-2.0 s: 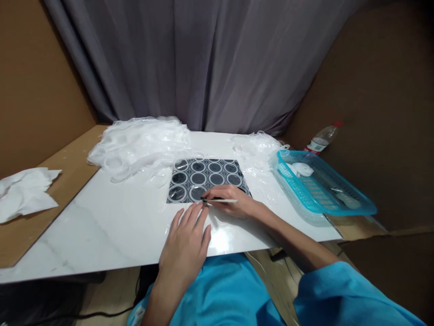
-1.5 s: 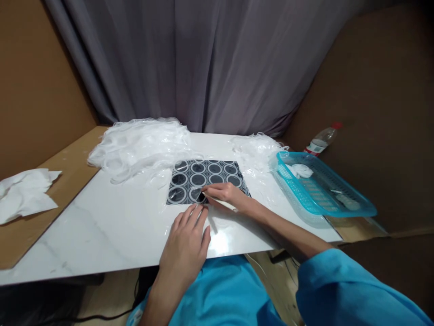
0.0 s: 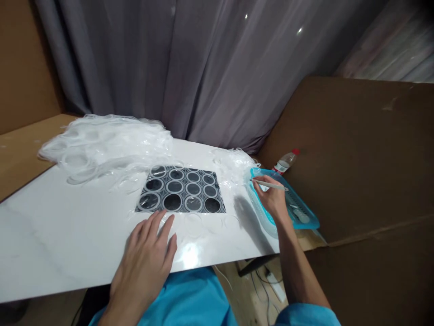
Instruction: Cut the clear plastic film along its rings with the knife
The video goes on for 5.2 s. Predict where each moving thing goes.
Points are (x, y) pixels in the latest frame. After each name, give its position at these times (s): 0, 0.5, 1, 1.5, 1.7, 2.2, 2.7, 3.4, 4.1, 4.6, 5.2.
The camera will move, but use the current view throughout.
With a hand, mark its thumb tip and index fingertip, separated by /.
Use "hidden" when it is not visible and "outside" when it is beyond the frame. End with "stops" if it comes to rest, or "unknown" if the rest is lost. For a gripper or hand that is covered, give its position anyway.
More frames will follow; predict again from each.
slim silver craft knife: (269, 185) (180, 194) (169, 195) (167, 216) (166, 205) (162, 195) (164, 195) (168, 210) (239, 168) (242, 183) (241, 188)
left hand: (174, 235)/(176, 214) (169, 231)/(166, 210) (167, 232)/(163, 213) (164, 233)/(161, 213) (165, 233)/(162, 213) (166, 232)/(165, 213) (166, 233)/(165, 214) (163, 233)/(162, 213) (168, 227)/(170, 200) (233, 221)/(231, 205) (239, 223)/(238, 207)
right hand: (254, 181)/(253, 182) (164, 202)/(164, 202) (154, 205)/(154, 206) (157, 214)/(158, 217) (156, 207)/(153, 211) (152, 206)/(151, 208) (152, 206)/(150, 209) (155, 205)/(153, 209) (231, 171)/(232, 173) (231, 188)/(230, 189) (232, 195)/(231, 195)

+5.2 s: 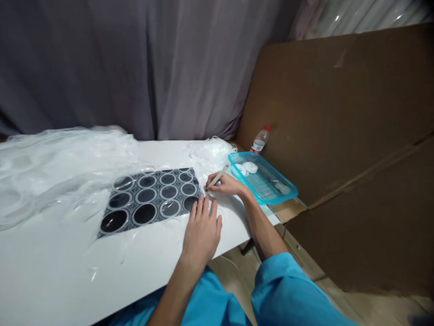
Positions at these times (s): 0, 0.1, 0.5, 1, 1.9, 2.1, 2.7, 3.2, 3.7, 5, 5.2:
slim silver craft knife: (217, 178) (217, 178) (216, 183) (214, 198) (219, 188) (220, 187) (220, 189) (220, 190) (216, 203) (205, 182) (205, 184)
left hand: (219, 216)/(217, 199) (219, 216)/(216, 200) (219, 216)/(216, 202) (221, 217)/(213, 203) (221, 218)/(215, 203) (220, 219)/(215, 202) (217, 218)/(214, 202) (215, 218)/(212, 202) (217, 219)/(211, 202) (205, 221)/(201, 204) (206, 225)/(203, 207)
right hand: (209, 189)/(208, 189) (209, 189)/(208, 189) (209, 192)/(206, 193) (206, 194)/(207, 199) (206, 191)/(206, 194) (207, 191)/(206, 193) (207, 192)/(207, 194) (208, 193)/(207, 196) (208, 202)/(205, 201) (191, 189)/(190, 191) (191, 194)/(192, 194)

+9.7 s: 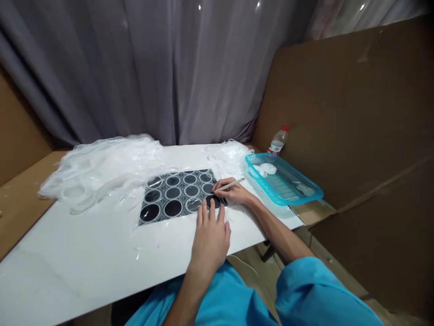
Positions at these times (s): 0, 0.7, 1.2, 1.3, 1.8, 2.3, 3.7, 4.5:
slim silver craft knife: (229, 185) (228, 189) (223, 187) (222, 183) (221, 165) (240, 149) (213, 186) (211, 198)
left hand: (229, 221)/(225, 204) (228, 221)/(224, 204) (227, 221)/(221, 203) (226, 221)/(221, 203) (222, 224)/(221, 205) (224, 225)/(226, 209) (212, 217)/(208, 201) (215, 221)/(210, 203)
right hand: (216, 193)/(216, 194) (214, 193)/(213, 194) (212, 185)/(210, 187) (212, 183)/(210, 185) (216, 168)/(213, 169) (238, 151)/(237, 151) (199, 195)/(199, 194) (200, 198)/(198, 200)

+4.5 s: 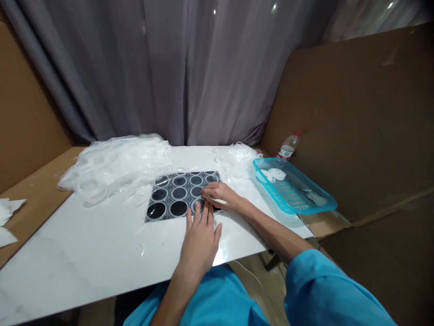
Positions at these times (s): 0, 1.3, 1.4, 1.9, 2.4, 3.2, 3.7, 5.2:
slim silver craft knife: (216, 200) (190, 178) (190, 179) (192, 184) (192, 186) (190, 191) (191, 190) (197, 184)
left hand: (219, 223)/(215, 205) (187, 218)/(187, 204) stops
right hand: (205, 199)/(203, 202) (178, 190)/(180, 191) (179, 192)/(181, 193) (181, 196)/(181, 196) (180, 197)/(182, 199) (181, 199)/(181, 201) (180, 198)/(182, 200) (185, 191)/(187, 193)

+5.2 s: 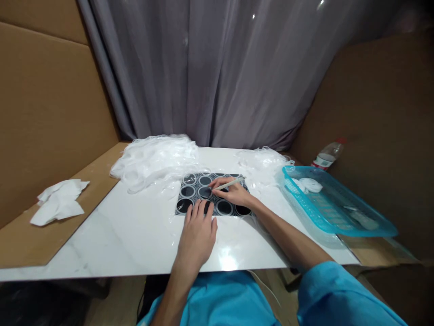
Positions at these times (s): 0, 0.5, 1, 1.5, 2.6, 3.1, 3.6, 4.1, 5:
slim silver craft knife: (225, 185) (223, 189) (222, 191) (220, 191) (263, 166) (213, 176) (206, 174) (203, 180) (205, 179)
left hand: (213, 217)/(214, 202) (213, 217)/(214, 202) (213, 217)/(214, 202) (213, 217)/(214, 203) (212, 217)/(214, 203) (207, 215)/(204, 200) stops
right hand: (213, 190)/(214, 192) (211, 195)/(211, 199) (209, 196)/(208, 198) (209, 195)/(209, 198) (259, 170)/(260, 170) (201, 189)/(201, 190) (194, 185)/(195, 188) (192, 189)/(194, 193) (194, 189)/(196, 192)

